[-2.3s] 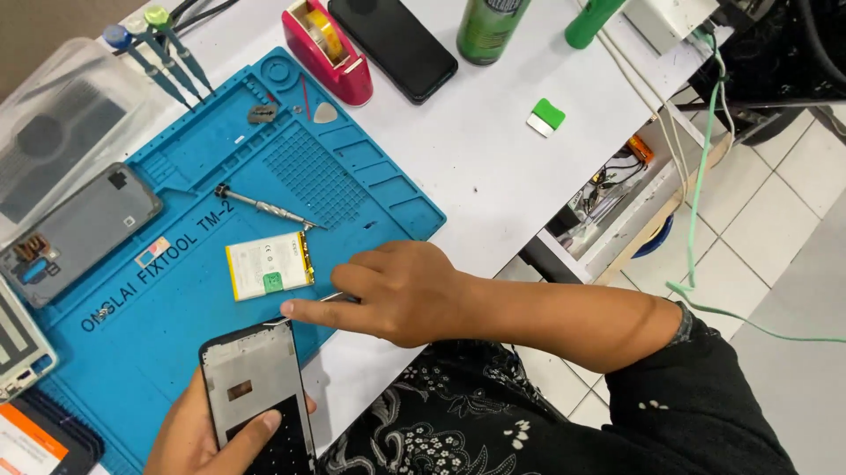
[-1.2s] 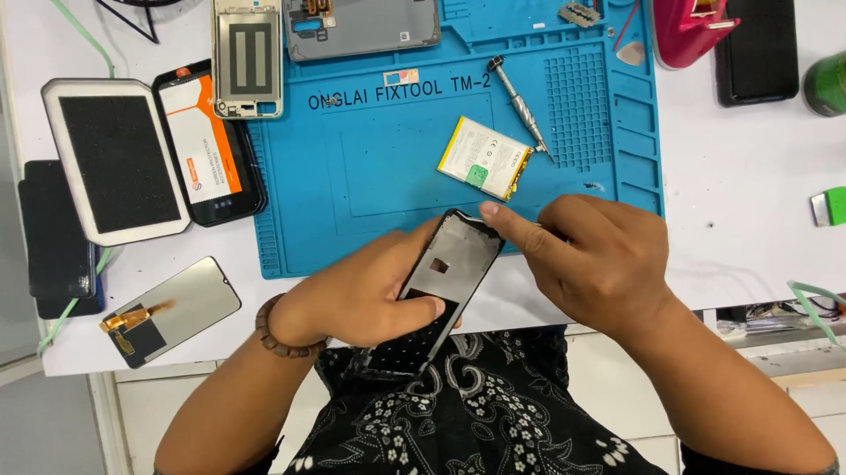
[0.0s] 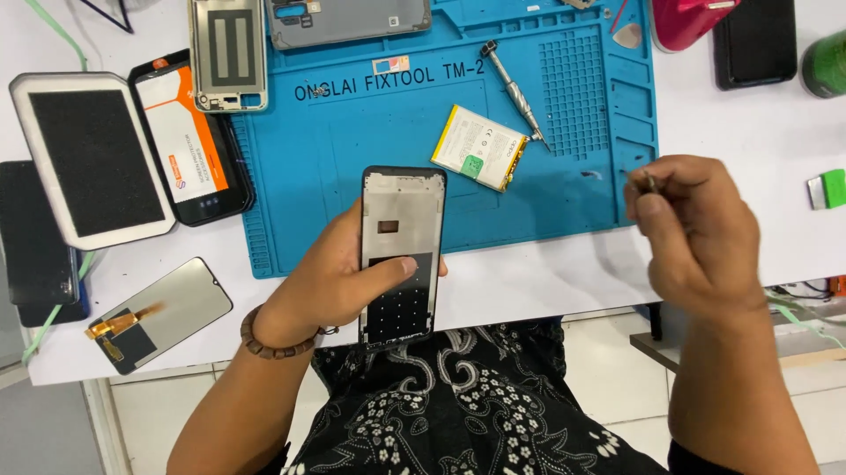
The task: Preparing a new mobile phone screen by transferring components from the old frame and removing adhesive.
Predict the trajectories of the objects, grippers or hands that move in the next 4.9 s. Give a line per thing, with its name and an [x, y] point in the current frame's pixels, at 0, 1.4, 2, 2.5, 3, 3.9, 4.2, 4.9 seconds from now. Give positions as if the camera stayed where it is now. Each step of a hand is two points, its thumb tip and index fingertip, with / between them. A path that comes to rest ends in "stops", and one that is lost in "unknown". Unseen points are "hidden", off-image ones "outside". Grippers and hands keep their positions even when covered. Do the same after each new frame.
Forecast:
black and silver phone frame: [400, 256] [373, 244] [378, 223] [414, 230] [401, 224] [377, 225] stops
curved metal tweezers: [649, 186] hidden hidden [719, 200] stops
new phone screen with orange backing: [201, 202] [201, 202] [201, 202] [201, 202] [201, 202] [201, 202] [178, 143] [99, 114]
orange and white paper packet: [178, 135] [178, 135] [178, 135] [178, 135] [178, 135] [178, 135] [162, 101] [132, 140]
left hand: [415, 263]/[429, 202] [403, 243]/[401, 190] [371, 221]/[359, 165] [406, 221]/[388, 213] [408, 208]/[394, 196] [231, 169]/[159, 143] [214, 176]/[164, 142] [114, 152]/[101, 150]
right hand: [653, 198]/[649, 180] [726, 158]/[732, 151] [685, 146]/[701, 148] [617, 173]/[629, 214] unknown

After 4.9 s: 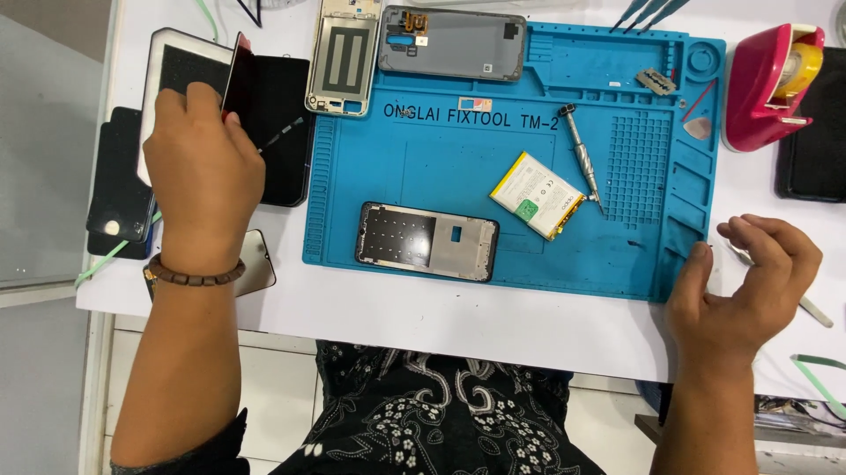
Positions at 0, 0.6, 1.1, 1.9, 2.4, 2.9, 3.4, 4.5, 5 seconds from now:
new phone screen with orange backing: [239, 90] [213, 129] [196, 118] [181, 123] [246, 175] [475, 151] [528, 126] [617, 103] [683, 76]
orange and white paper packet: [258, 118] [232, 160] [232, 160] [232, 160] [232, 160] [252, 133] [261, 113] hidden outside
left hand: [226, 121]/[217, 118] [199, 125]/[200, 117] [176, 115]/[177, 116] [163, 120]/[157, 96] [262, 180]/[245, 140] [277, 116]/[247, 101] [293, 142]/[257, 140] unknown
right hand: [712, 242]/[737, 223] [713, 238]/[740, 220] [711, 236]/[740, 219] [553, 236]/[557, 209] [377, 226]/[368, 188] [514, 173]/[508, 152] [563, 147]/[549, 122] [640, 131]/[629, 108] [677, 116]/[651, 65]

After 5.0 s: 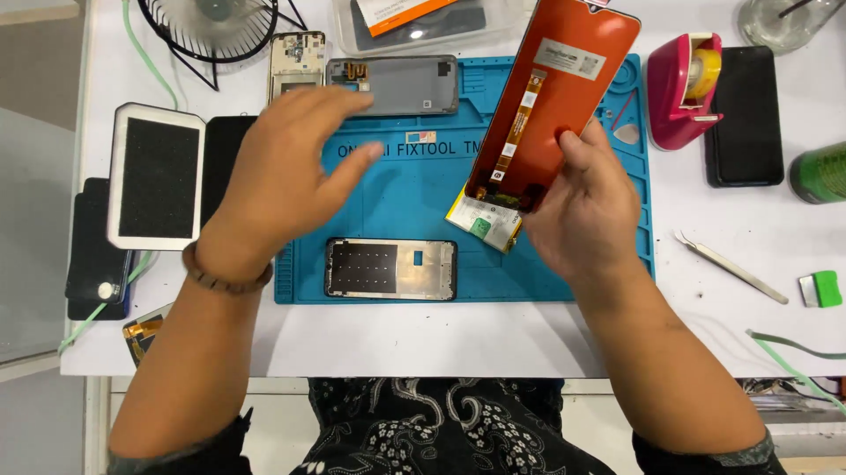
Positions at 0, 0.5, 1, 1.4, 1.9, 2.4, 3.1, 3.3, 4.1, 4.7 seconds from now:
new phone screen with orange backing: [550, 106] [503, 138] [535, 127] [558, 122] [571, 118] [559, 122] [560, 121] [559, 124] [543, 132] [499, 157]
orange and white paper packet: [403, 11] [403, 11] [403, 11] [424, 3] outside [427, 8] hidden hidden hidden hidden
left hand: [379, 151]/[372, 100] [357, 310]/[356, 235] [371, 172]/[365, 121] [391, 28]/[389, 24] outside outside/[363, 8] outside outside unknown
right hand: [568, 136]/[544, 93] [565, 133]/[494, 110] [595, 126]/[520, 98] [607, 126]/[529, 97] [610, 120]/[535, 89] [601, 123]/[530, 94] [593, 128]/[538, 103] [590, 130]/[538, 106] [590, 133]/[524, 103] [559, 157]/[483, 121]

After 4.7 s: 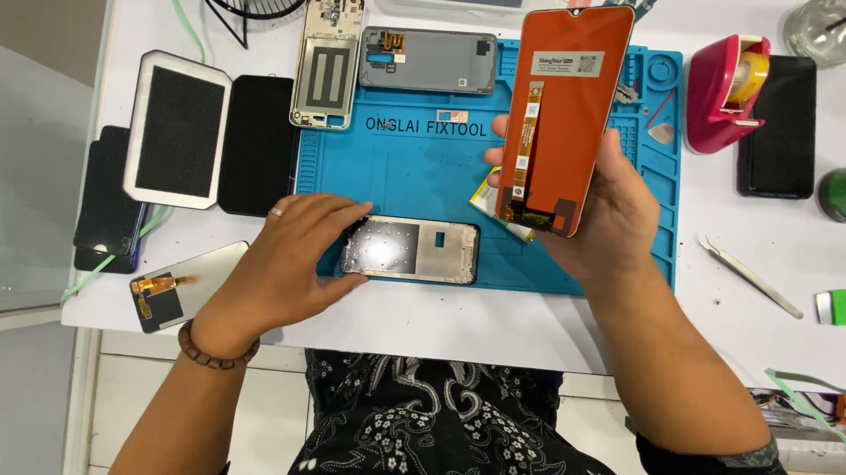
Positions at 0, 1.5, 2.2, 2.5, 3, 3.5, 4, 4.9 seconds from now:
black and silver phone frame: [410, 249] [394, 222] [370, 204] [319, 161] [375, 170] [388, 179] [388, 185] [382, 184]
curved metal tweezers: [751, 278] [751, 278] [751, 278] [751, 278] [751, 278] [730, 266] [593, 291] [477, 245]
new phone screen with orange backing: [562, 121] [592, 107] [545, 123] [431, 232] [412, 232] [458, 265] stops
left hand: [366, 280]/[373, 208] [331, 157]/[398, 89] [308, 155]/[373, 83] [265, 133]/[313, 44] [339, 139]/[389, 81] [326, 131]/[426, 125] [324, 134]/[424, 129] [321, 143]/[412, 131]
right hand: [615, 133]/[530, 94] [646, 115]/[579, 80] [585, 131]/[537, 113] [449, 213]/[434, 229] [416, 239]/[434, 227] [719, 270]/[742, 249] [567, 265]/[561, 231] [485, 242]/[479, 229]

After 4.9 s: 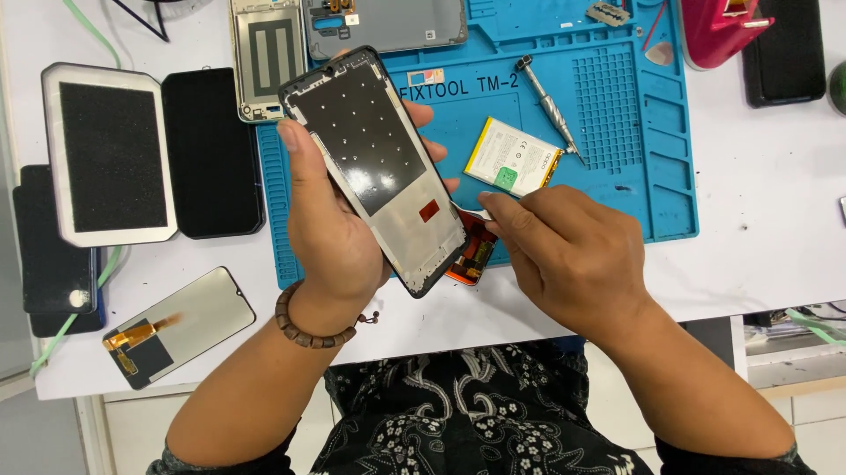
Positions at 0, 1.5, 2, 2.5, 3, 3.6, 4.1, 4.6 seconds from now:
black and silver phone frame: [374, 172] [374, 172] [377, 172] [416, 194] [433, 207] [433, 188] [496, 243] [641, 400]
curved metal tweezers: [485, 218] [482, 217] [482, 213] [485, 178] [491, 125] [640, 171] [668, 188] [668, 188]
left hand: [290, 134]/[397, 99] [287, 144]/[373, 77] [290, 144]/[373, 74] [349, 160]/[404, 95] [375, 166]/[433, 116] [390, 150]/[441, 93] [515, 207]/[494, 171] [638, 342]/[670, 298]
right hand: [501, 215]/[493, 202] [501, 219]/[493, 204] [498, 222]/[493, 205] [499, 183]/[493, 164] [507, 129]/[502, 123] [679, 171]/[681, 170] outside [805, 351]/[775, 327]

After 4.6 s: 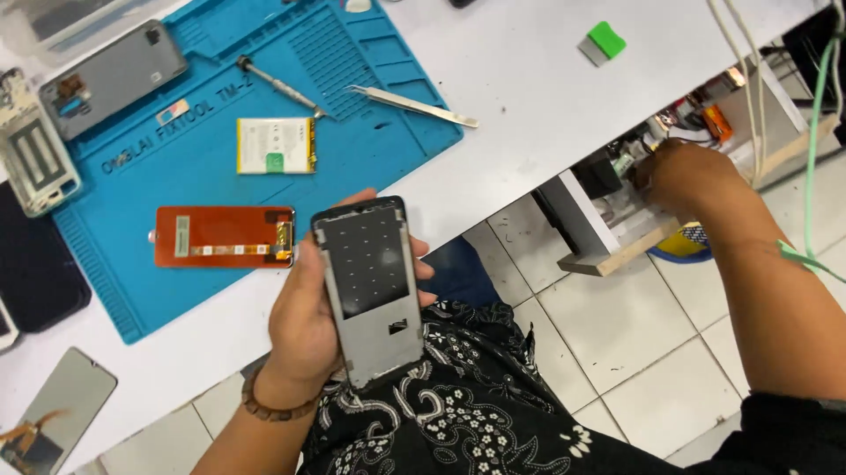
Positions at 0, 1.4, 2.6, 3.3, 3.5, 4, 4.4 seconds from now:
black and silver phone frame: [369, 290] [409, 326] [354, 329] [221, 332] [252, 325] [201, 343] [252, 338]
toothbrush with purple bristles: hidden [557, 221] [432, 242] [388, 299] [382, 285] [391, 294] [357, 284]
left hand: [306, 240]/[373, 194] [409, 287]/[425, 267] [353, 294]/[374, 262] [90, 378]/[167, 283] [112, 383]/[180, 285] [59, 420]/[122, 302] [129, 410]/[200, 287]
right hand: [660, 193]/[637, 185] [566, 241]/[560, 242] [435, 252]/[451, 259] [402, 302]/[410, 312] [398, 300]/[405, 311] [405, 299]/[416, 310] [377, 290]/[397, 300]

